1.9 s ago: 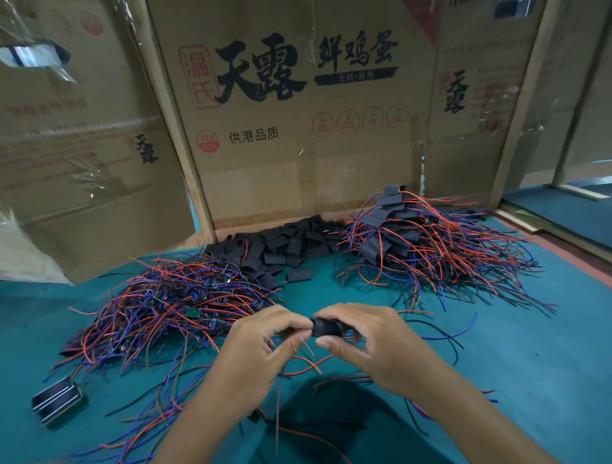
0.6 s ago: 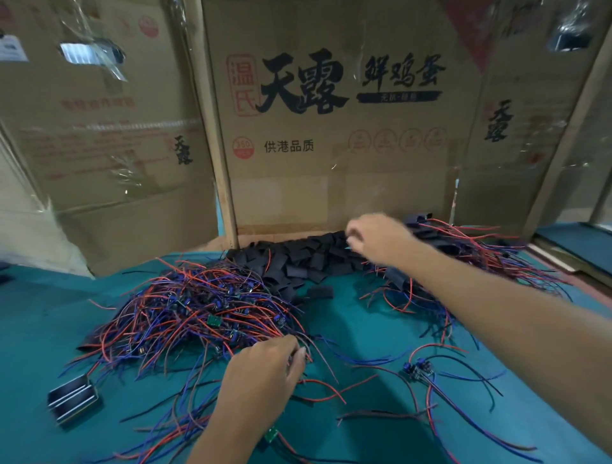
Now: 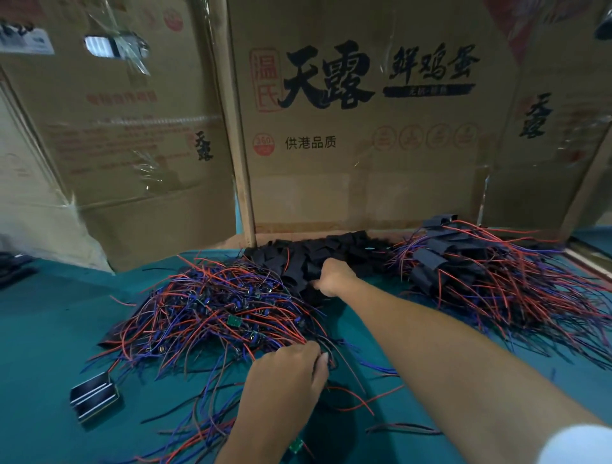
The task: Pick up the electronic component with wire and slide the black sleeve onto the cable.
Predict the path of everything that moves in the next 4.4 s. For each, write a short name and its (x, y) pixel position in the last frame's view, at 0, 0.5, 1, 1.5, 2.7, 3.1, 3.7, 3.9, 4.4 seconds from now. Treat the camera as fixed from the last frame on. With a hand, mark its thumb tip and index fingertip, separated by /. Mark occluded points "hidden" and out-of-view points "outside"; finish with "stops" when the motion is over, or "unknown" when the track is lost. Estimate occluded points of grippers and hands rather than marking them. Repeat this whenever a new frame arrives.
black sleeve: (318, 284) (331, 340) (371, 372) (389, 362) (396, 363) (399, 357) (394, 358) (387, 368) (396, 362)
small circuit board with wires: hidden hidden hidden hidden hidden (256, 322) (284, 316) (282, 314) (292, 345)
left hand: (329, 351)/(316, 366) (360, 374)/(332, 306) (393, 412)/(377, 343) (235, 336)/(237, 305) (264, 338)/(259, 331) (267, 331)/(262, 323) (275, 298)/(284, 301) (271, 300)/(284, 296) (297, 320)/(311, 344)
right hand: (312, 284)/(326, 285) (331, 350)/(348, 348) (367, 363)/(377, 359) (380, 360)/(379, 346) (385, 361)/(384, 346) (387, 351)/(390, 346) (379, 370)/(383, 356) (374, 383)/(375, 367) (382, 380)/(387, 364)

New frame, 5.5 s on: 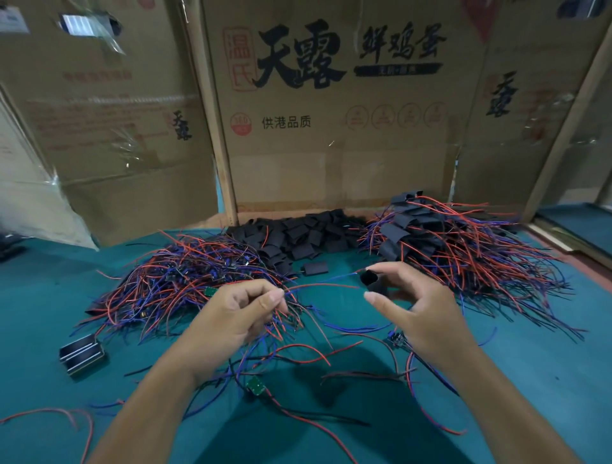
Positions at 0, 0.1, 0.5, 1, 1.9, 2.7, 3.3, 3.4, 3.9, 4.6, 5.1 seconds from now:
black sleeve: (375, 281) (378, 285) (373, 289) (363, 303) (343, 324) (343, 318) (342, 318) (342, 318) (341, 321) (385, 253) (409, 219)
small circuit board with wires: (260, 304) (256, 304) (259, 305) (258, 304) (293, 319) (314, 314) (330, 315) (333, 316) (338, 321) (385, 253) (409, 219)
left hand: (279, 289)/(282, 312) (277, 286)/(277, 310) (278, 296)/(282, 319) (281, 293)/(283, 316) (316, 329)/(314, 321) (327, 323)/(321, 306) (322, 319)/(324, 315) (325, 319)/(323, 318) (324, 320)/(331, 323) (307, 304)/(308, 300) (283, 304)/(279, 312)
right hand: (367, 297)/(368, 277) (371, 297)/(368, 276) (371, 302)/(362, 276) (362, 316)/(350, 287) (332, 331)/(324, 302) (329, 326)/(325, 306) (329, 330)/(329, 306) (328, 331)/(329, 306) (330, 329)/(324, 306) (372, 259)/(380, 250) (427, 180)/(437, 172)

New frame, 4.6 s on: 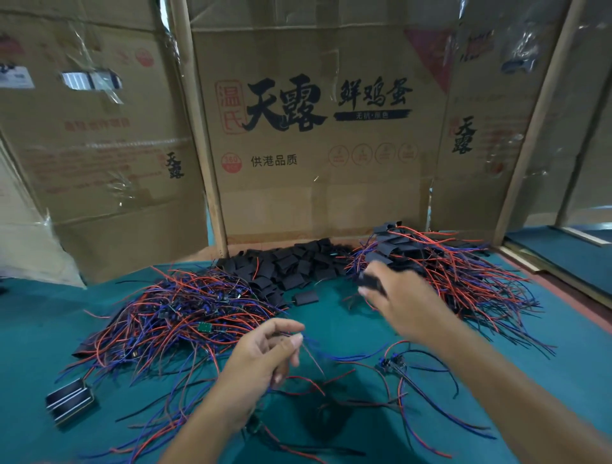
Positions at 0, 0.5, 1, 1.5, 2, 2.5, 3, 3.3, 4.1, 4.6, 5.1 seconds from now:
black sleeve: (371, 282) (390, 250) (406, 223) stops
small circuit board with wires: (371, 282) (390, 250) (406, 223) stops
black sleeve: (306, 298) (306, 298) (300, 292) (306, 350) (333, 353) (343, 347) (354, 334) (345, 333) (283, 420) (270, 434) (277, 421)
small circuit board with wires: hidden hidden hidden hidden hidden (212, 320) (242, 294) (245, 314) (179, 328) (191, 331) (194, 332)
left hand: (301, 336)/(302, 332) (277, 336)/(273, 345) (267, 333)/(258, 347) (327, 373)/(315, 329) (213, 327)/(215, 305) (215, 321)/(217, 309) (253, 297)/(262, 285) (248, 307)/(260, 302) (172, 306)/(193, 328) (187, 310)/(211, 334) (188, 310)/(211, 335)
right hand: (360, 288)/(366, 280) (405, 212)/(413, 204) (313, 297)/(304, 291) (309, 343)/(314, 362) (331, 350)/(326, 354) (338, 342)/(333, 351) (348, 327)/(342, 334) (339, 339)/(338, 336) (267, 449)/(288, 419) (246, 455)/(277, 437) (256, 444)/(281, 415)

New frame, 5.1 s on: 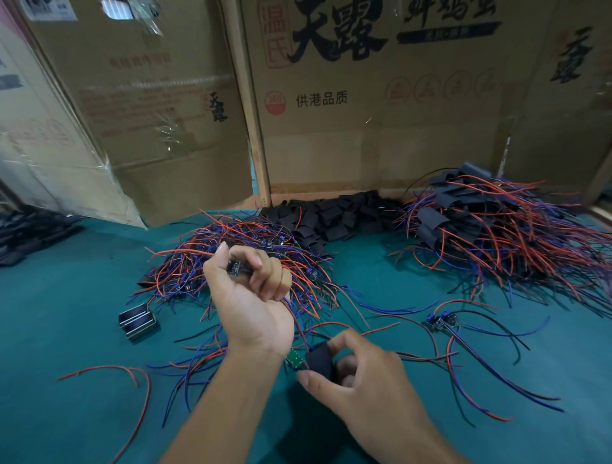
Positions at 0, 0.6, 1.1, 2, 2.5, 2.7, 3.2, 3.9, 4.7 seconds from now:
black sleeve: (320, 362) (369, 308) (377, 302) (379, 305) (379, 306) (379, 309) (445, 203) hidden hidden
small circuit board with wires: (238, 268) (331, 281) (356, 289) (366, 301) (373, 305) (377, 309) (445, 203) hidden hidden
left hand: (232, 247)/(255, 272) (332, 260)/(368, 252) (376, 274)/(384, 262) (369, 309)/(370, 302) (377, 313)/(371, 305) (376, 311)/(373, 306) (365, 306)/(350, 316) (361, 295)/(346, 309) (295, 281)/(287, 292)
right hand: (298, 380)/(323, 357) (347, 320)/(363, 302) (360, 314)/(362, 289) (370, 321)/(361, 287) (370, 322)/(363, 288) (374, 322)/(369, 301) (438, 208)/(438, 201) (471, 151)/(474, 151) (343, 227)/(339, 219)

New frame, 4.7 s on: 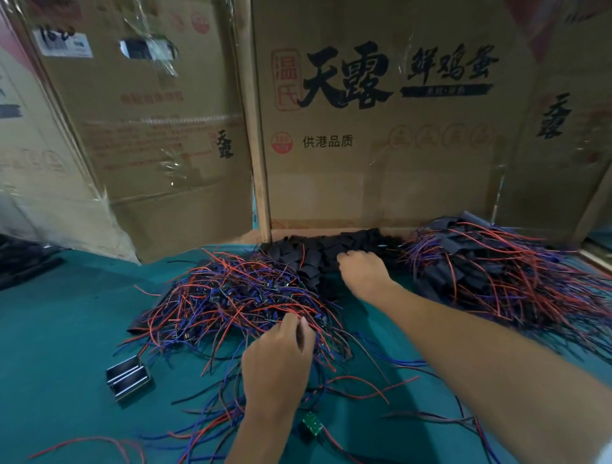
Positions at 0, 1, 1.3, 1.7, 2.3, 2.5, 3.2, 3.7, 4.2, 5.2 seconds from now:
black sleeve: hidden (407, 340) (414, 336) (424, 329) (424, 342) (415, 356) (407, 369) (402, 367) (407, 364) (409, 346)
small circuit board with wires: hidden hidden (276, 287) (318, 267) (302, 291) (294, 291) (292, 288) (295, 290) (297, 293) (388, 336)
left hand: (308, 329)/(301, 343) (303, 277)/(310, 277) (275, 288)/(268, 285) (333, 268)/(320, 270) (319, 284)/(317, 295) (311, 282)/(308, 290) (306, 279)/(306, 286) (308, 279)/(308, 288) (311, 281)/(310, 291) (393, 327)/(393, 338)
right hand: (349, 267)/(344, 259) (413, 353)/(394, 345) (418, 347)/(401, 343) (423, 334)/(413, 329) (421, 357)/(412, 333) (413, 373)/(404, 344) (395, 383)/(405, 363) (392, 382)/(402, 355) (393, 375)/(407, 350) (407, 356)/(401, 320)

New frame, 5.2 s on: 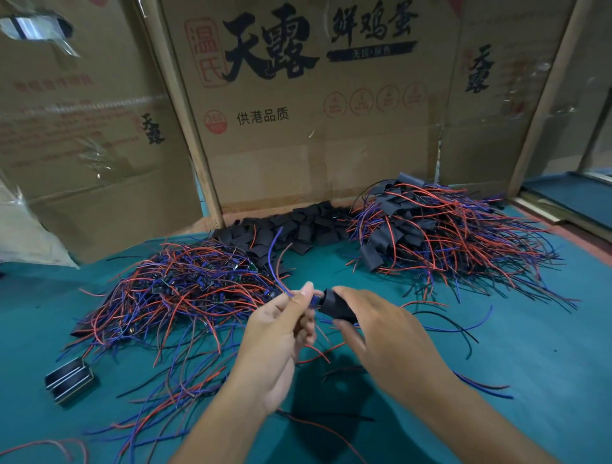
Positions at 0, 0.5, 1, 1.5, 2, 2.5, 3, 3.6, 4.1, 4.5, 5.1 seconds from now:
black sleeve: (338, 306) (336, 305) (332, 309) (332, 305) (335, 305) (331, 316) (371, 232) hidden hidden hidden hidden
small circuit board with wires: (312, 299) (318, 301) (323, 307) (326, 304) (333, 305) (330, 316) (371, 232) hidden hidden hidden hidden
black sleeve: hidden hidden hidden hidden hidden hidden hidden hidden (275, 258) (333, 280) (363, 302)
left hand: (315, 290)/(318, 301) (316, 293)/(301, 309) (319, 296)/(307, 313) (317, 297)/(306, 305) (321, 308)/(308, 310) (321, 322)/(310, 332) (319, 309)/(304, 329) (290, 305)/(278, 324) (257, 295)/(252, 313) (240, 301)/(235, 317) (226, 307)/(230, 298)
right hand: (335, 316)/(330, 283) (334, 313)/(326, 280) (333, 318)/(321, 288) (334, 314)/(325, 276) (334, 314)/(325, 281) (330, 327)/(318, 289) (367, 239)/(367, 222) (359, 188)/(357, 184) (271, 265)/(287, 264) (321, 260)/(322, 276) (348, 307)/(346, 302)

